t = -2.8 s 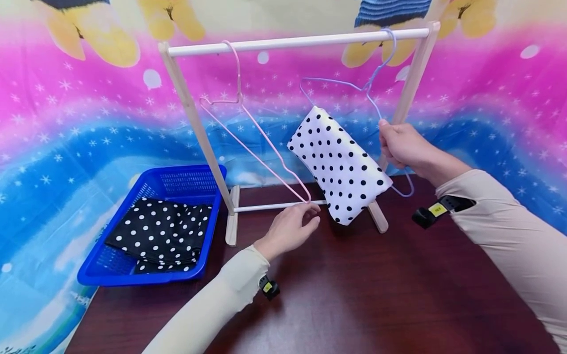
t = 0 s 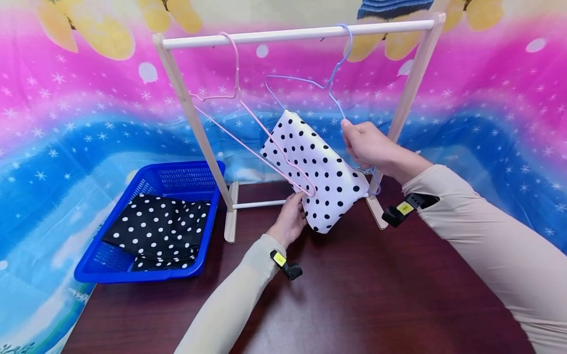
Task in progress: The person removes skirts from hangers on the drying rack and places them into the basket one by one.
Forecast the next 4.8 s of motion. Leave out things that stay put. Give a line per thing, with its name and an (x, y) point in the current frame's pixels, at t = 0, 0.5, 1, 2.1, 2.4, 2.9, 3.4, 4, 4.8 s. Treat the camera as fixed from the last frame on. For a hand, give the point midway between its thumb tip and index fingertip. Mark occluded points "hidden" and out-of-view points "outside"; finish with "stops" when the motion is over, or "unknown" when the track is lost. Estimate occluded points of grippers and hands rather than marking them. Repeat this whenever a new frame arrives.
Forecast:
white skirt with black polka dots: (315, 170) (310, 174) (304, 175) (291, 175) (289, 176) (287, 178) (282, 179) (283, 183) (284, 186)
left hand: (309, 190) (302, 188) (292, 189) (278, 192) (275, 192) (273, 194) (268, 196) (268, 200) (271, 207)

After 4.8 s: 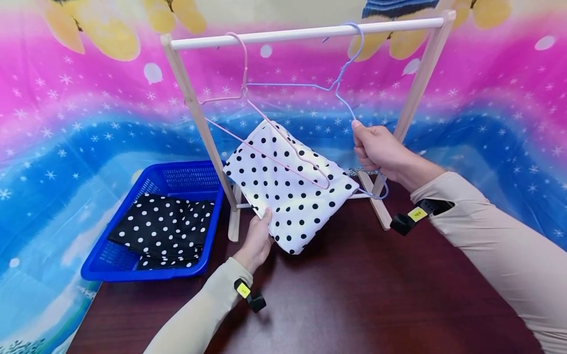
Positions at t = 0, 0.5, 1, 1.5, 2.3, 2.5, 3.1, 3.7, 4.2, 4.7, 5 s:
left hand: (275, 207) (276, 207) (277, 211) (277, 213) (275, 214) (274, 215) (270, 216) stops

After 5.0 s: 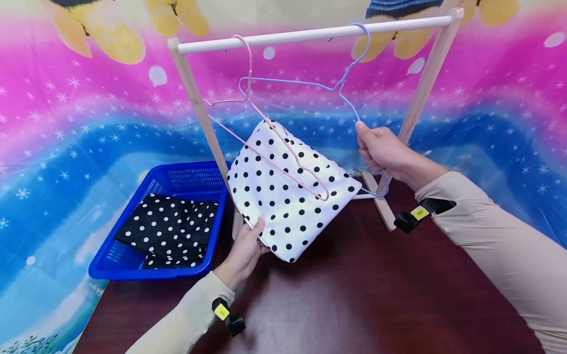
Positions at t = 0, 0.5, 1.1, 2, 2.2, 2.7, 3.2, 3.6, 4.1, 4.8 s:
left hand: (268, 217) (267, 218) (267, 218) (266, 218) (266, 219) (268, 224) (273, 227) stops

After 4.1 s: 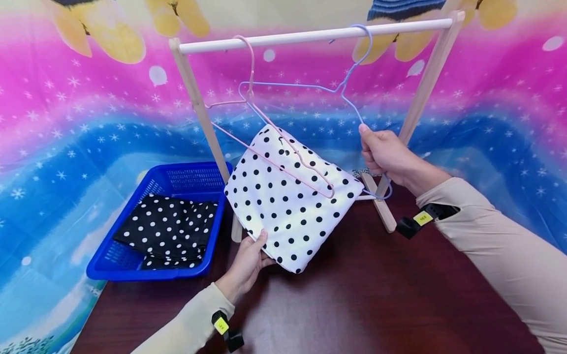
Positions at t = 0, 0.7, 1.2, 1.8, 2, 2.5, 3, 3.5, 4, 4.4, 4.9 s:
left hand: (272, 232) (269, 231) (266, 230) (262, 232) (263, 234) (264, 237) (265, 240) (263, 241) (263, 243) stops

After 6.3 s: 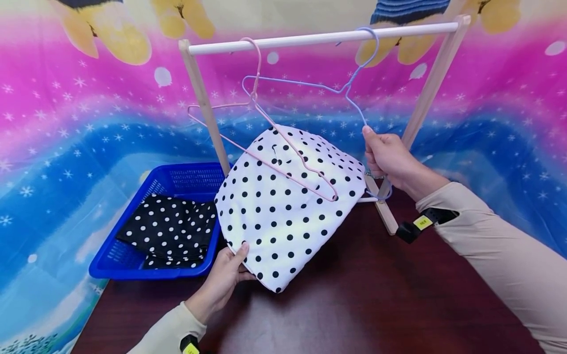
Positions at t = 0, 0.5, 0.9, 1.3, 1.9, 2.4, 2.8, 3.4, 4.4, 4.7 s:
white skirt with black polka dots: (286, 205) (287, 203) (286, 203) (287, 202) (289, 205) (288, 205) (286, 202) (283, 199) (257, 244) (257, 244)
light blue wire hanger: (346, 96) (346, 97) (346, 97) (347, 96) (349, 95) (348, 95) (350, 94) (356, 94) (364, 94) (362, 93)
left hand: (256, 245) (253, 244) (250, 242) (248, 243) (253, 250) (248, 249) (241, 242) (228, 229) (217, 221) (217, 218)

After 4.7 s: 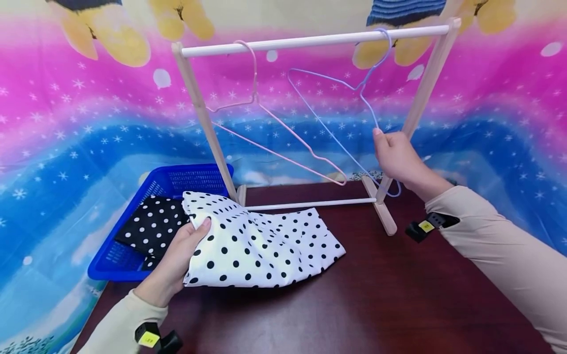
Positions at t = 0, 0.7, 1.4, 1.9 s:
white skirt with black polka dots: (256, 246) (249, 240) (240, 234) (225, 229)
light blue wire hanger: (361, 94) (357, 95) (351, 96) (344, 96)
left hand: (216, 219) (214, 208) (206, 197) (194, 191)
right hand: (383, 142) (380, 142) (375, 142) (368, 142)

